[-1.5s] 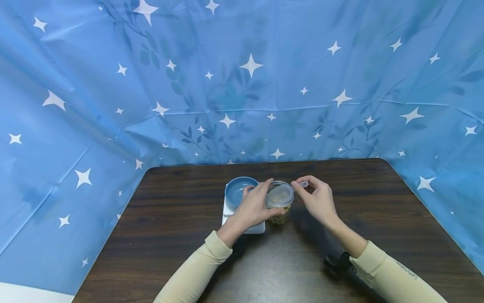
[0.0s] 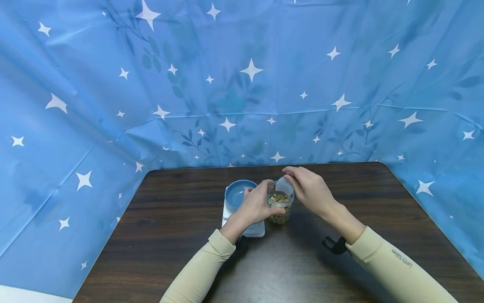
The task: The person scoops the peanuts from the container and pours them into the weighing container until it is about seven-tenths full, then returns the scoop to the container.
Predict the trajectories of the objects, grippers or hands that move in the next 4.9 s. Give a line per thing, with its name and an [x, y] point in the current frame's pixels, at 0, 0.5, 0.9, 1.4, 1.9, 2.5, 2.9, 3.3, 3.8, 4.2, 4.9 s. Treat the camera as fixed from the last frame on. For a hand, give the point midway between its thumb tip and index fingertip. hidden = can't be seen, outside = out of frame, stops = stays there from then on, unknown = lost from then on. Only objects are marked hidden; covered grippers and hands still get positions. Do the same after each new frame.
right hand: [288, 176] [282, 174] [283, 173] [281, 170] [286, 168] [289, 166] [287, 166] [294, 165] stops

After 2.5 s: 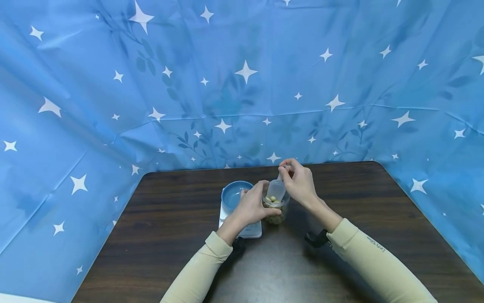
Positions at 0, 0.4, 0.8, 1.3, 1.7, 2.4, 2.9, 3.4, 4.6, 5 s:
translucent plastic scoop: [277, 187] [276, 187] [278, 187] [276, 187] [276, 186] [277, 186] [277, 184] [276, 186] [283, 178] [281, 180]
right hand: [284, 167] [283, 167] [289, 166] [285, 166] [288, 166] [287, 165] [289, 163] [288, 164] [301, 159] [298, 160]

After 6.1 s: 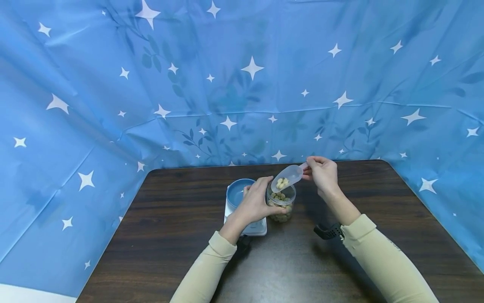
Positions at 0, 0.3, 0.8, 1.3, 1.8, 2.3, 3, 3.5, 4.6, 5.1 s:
translucent plastic scoop: [290, 175] [288, 171] [276, 171] [266, 175] [266, 172] [273, 173] [288, 173] [285, 182] [282, 187] [280, 194]
left hand: [283, 193] [271, 190] [248, 192] [245, 194] [245, 195] [245, 194] [271, 192] [282, 194] stops
right hand: [311, 157] [309, 155] [297, 153] [284, 154] [282, 152] [290, 151] [303, 151] [290, 169] [282, 178] [282, 188]

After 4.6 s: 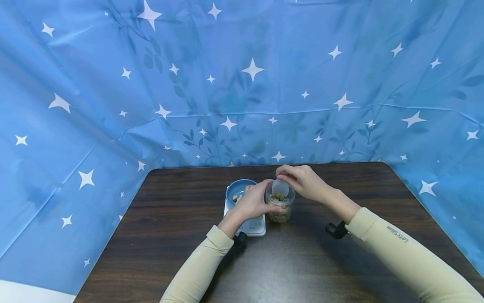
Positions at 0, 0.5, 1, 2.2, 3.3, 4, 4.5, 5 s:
translucent plastic scoop: [281, 188] [279, 194] [281, 187] [280, 185] [280, 186] [284, 184] [287, 180] [289, 178]
right hand: [281, 179] [281, 188] [282, 176] [285, 165] [290, 166] [298, 164] [304, 161] [310, 161]

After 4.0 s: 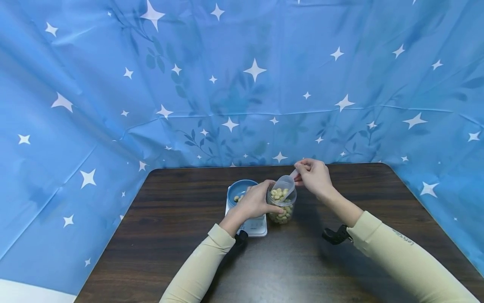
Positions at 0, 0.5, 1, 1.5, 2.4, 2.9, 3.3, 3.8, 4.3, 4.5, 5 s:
translucent plastic scoop: [285, 184] [288, 180] [291, 178] [295, 178] [294, 172] [285, 169] [275, 171] [268, 173] [267, 171] [268, 170] [273, 171]
left hand: [284, 196] [284, 196] [284, 196] [284, 196] [273, 196] [255, 192] [246, 194] stops
right hand: [299, 165] [306, 162] [312, 162] [317, 161] [316, 155] [307, 152] [295, 153] [287, 154] [284, 150] [286, 149] [292, 148]

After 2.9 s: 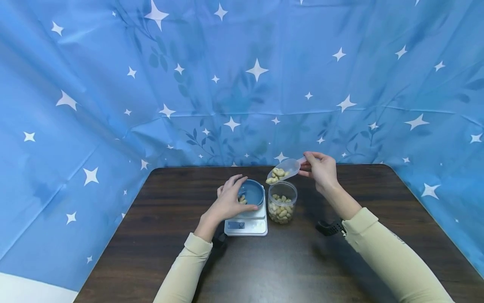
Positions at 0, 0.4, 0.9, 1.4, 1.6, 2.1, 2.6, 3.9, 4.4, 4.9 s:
translucent plastic scoop: [287, 169] [276, 171] [270, 173] [268, 170] [269, 169] [275, 171] [285, 170] [287, 184] [284, 187] [281, 193]
left hand: [256, 192] [247, 193] [246, 195] [246, 195] [246, 195] [245, 195] [247, 193] [284, 195] stops
right hand: [308, 152] [297, 153] [289, 154] [286, 150] [288, 148] [294, 148] [304, 147] [290, 166] [282, 175] [278, 184]

